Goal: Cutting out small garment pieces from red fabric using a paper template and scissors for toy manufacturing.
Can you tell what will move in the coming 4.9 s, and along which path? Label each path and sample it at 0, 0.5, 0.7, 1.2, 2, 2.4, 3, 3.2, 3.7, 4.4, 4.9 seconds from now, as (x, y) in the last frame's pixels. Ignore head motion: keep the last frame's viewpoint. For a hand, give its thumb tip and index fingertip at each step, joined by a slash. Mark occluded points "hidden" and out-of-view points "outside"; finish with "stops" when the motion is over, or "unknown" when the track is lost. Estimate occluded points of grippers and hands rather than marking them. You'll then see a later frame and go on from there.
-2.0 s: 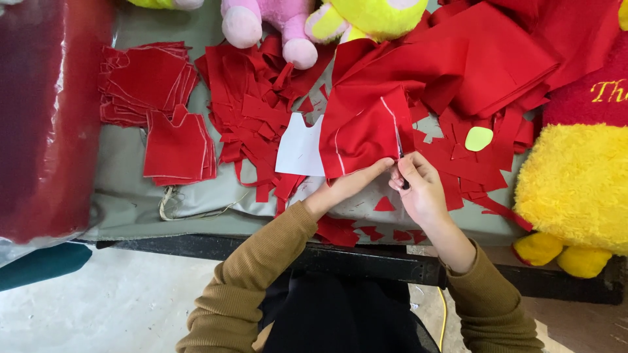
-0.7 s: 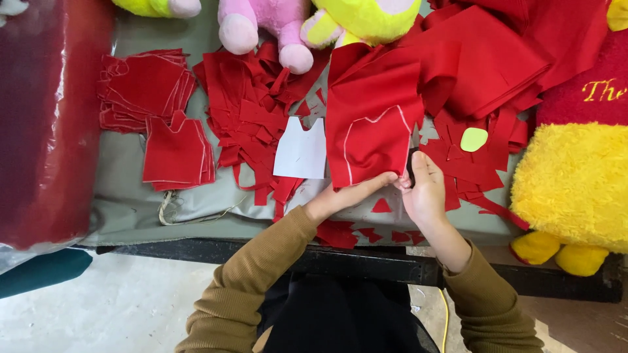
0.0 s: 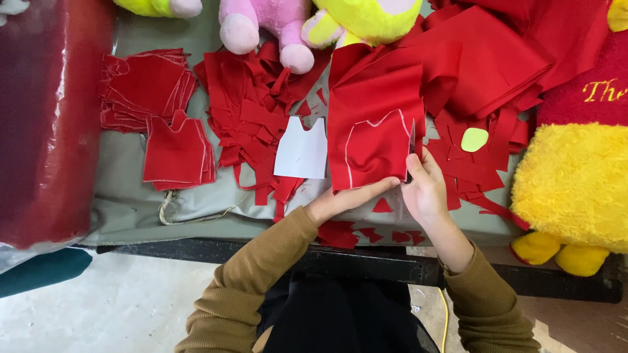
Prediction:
red fabric strip with white chalk outline: (376, 127) (377, 127) (383, 127) (355, 111) (355, 111) (357, 119) (360, 117) (367, 122) (372, 126) stops
black-handled scissors: (411, 155) (411, 155) (421, 154) (396, 156) (389, 168) (395, 167) (397, 166) (403, 162) stops
left hand: (387, 156)/(376, 142) (370, 154)/(359, 139) (380, 149)/(366, 132) (364, 144)/(349, 127) (374, 150)/(350, 135) (388, 156)/(364, 149) (388, 149)/(364, 139) (398, 155)/(372, 144) (413, 159)/(392, 151) (389, 159)/(381, 151) (389, 165)/(391, 156)
right hand: (411, 151)/(405, 149) (412, 151)/(409, 154) (425, 150)/(416, 160) (401, 162)/(394, 153) (393, 163)/(377, 173) (401, 159)/(386, 175) (407, 162)/(393, 180) (412, 159)/(397, 178) (411, 159)/(399, 179) stops

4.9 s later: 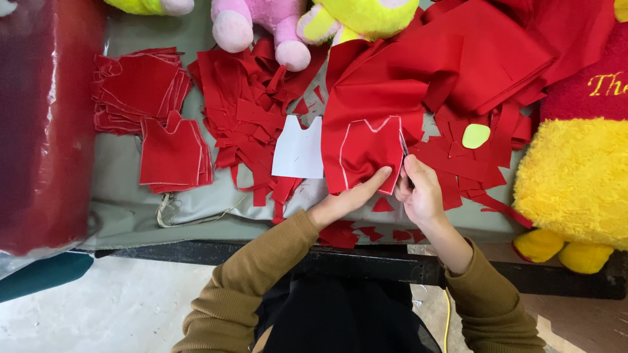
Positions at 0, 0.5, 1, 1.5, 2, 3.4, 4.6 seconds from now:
red fabric strip with white chalk outline: (372, 126) (371, 125) (372, 126) (372, 126) (373, 127) (379, 130) (384, 132)
black-handled scissors: (406, 159) (407, 160) (406, 160) (406, 159) (407, 158) (411, 156) (417, 150)
left hand: (389, 163)/(390, 152) (383, 155)/(391, 146) (396, 173)/(390, 154) (397, 170)/(387, 151) (407, 170)/(399, 149) (418, 170)/(402, 152) (365, 153)/(399, 157)
right hand: (412, 158)/(402, 178) (413, 158)/(403, 180) (412, 158)/(402, 179) (412, 157)/(403, 178) (412, 158)/(404, 178) (413, 150)/(400, 169) (420, 147)/(399, 152)

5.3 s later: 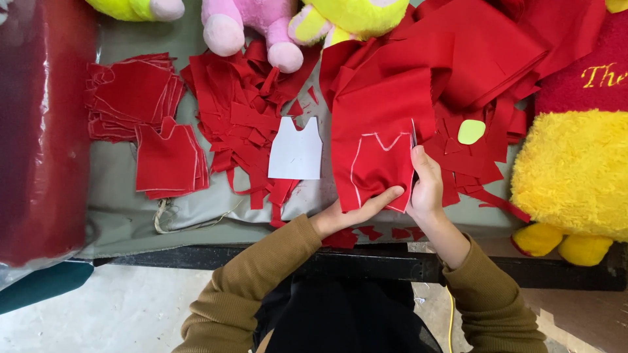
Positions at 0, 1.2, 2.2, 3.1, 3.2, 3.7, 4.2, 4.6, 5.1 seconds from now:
red fabric strip with white chalk outline: (382, 138) (383, 142) (355, 115) (353, 120) (353, 120) (356, 123) (357, 125) stops
black-handled scissors: (416, 147) (416, 148) (401, 169) (390, 163) stops
left hand: (422, 180)/(406, 160) (409, 172)/(393, 156) (354, 154)/(341, 163) (368, 144)/(357, 146) (368, 148)/(363, 154) (384, 152)/(366, 151) (383, 158)/(367, 151) (380, 156)/(366, 149) (383, 157)/(369, 155)
right hand: (418, 142)/(402, 157) (417, 141)/(401, 161) (401, 174)/(411, 187) (396, 153)/(384, 177) (394, 152)/(384, 177) (390, 152)/(383, 178) (393, 151)/(386, 176) (394, 151)/(385, 178) (395, 152)/(391, 178)

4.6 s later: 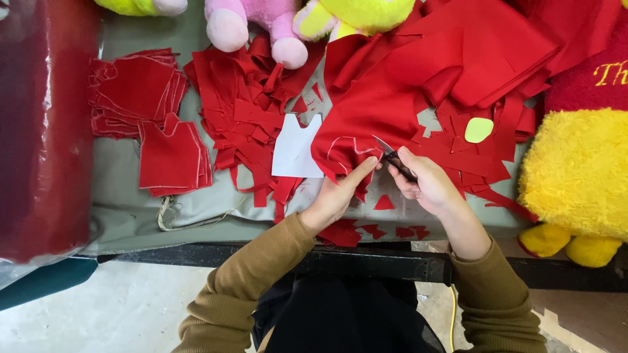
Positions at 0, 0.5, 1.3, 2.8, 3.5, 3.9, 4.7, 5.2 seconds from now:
black-handled scissors: (395, 160) (396, 160) (398, 161) (410, 175) (402, 170) (401, 163) (398, 162) (397, 160)
left hand: (386, 153)/(371, 146) (389, 155)/(374, 152) (396, 167)/(384, 155) (332, 131)/(329, 121) (362, 151)/(350, 122) (371, 166)/(351, 132) (365, 163)/(351, 132) (365, 162)/(351, 133)
right hand: (400, 149)/(390, 175) (401, 150)/(396, 176) (404, 151)/(398, 177) (419, 170)/(418, 194) (408, 167)/(400, 185) (409, 160)/(398, 178) stops

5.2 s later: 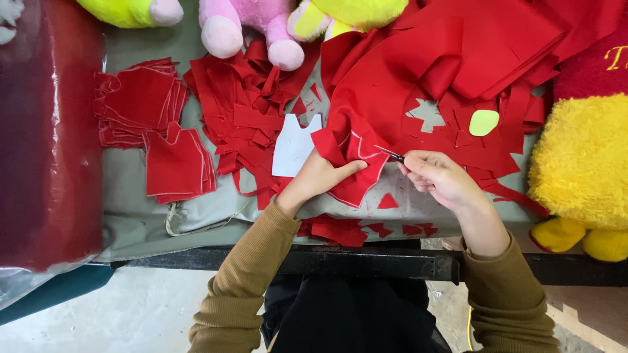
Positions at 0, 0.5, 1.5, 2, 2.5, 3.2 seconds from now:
left hand: (365, 162)/(351, 132) (368, 163)/(351, 130) (371, 160)/(352, 129) (366, 151)/(342, 127) stops

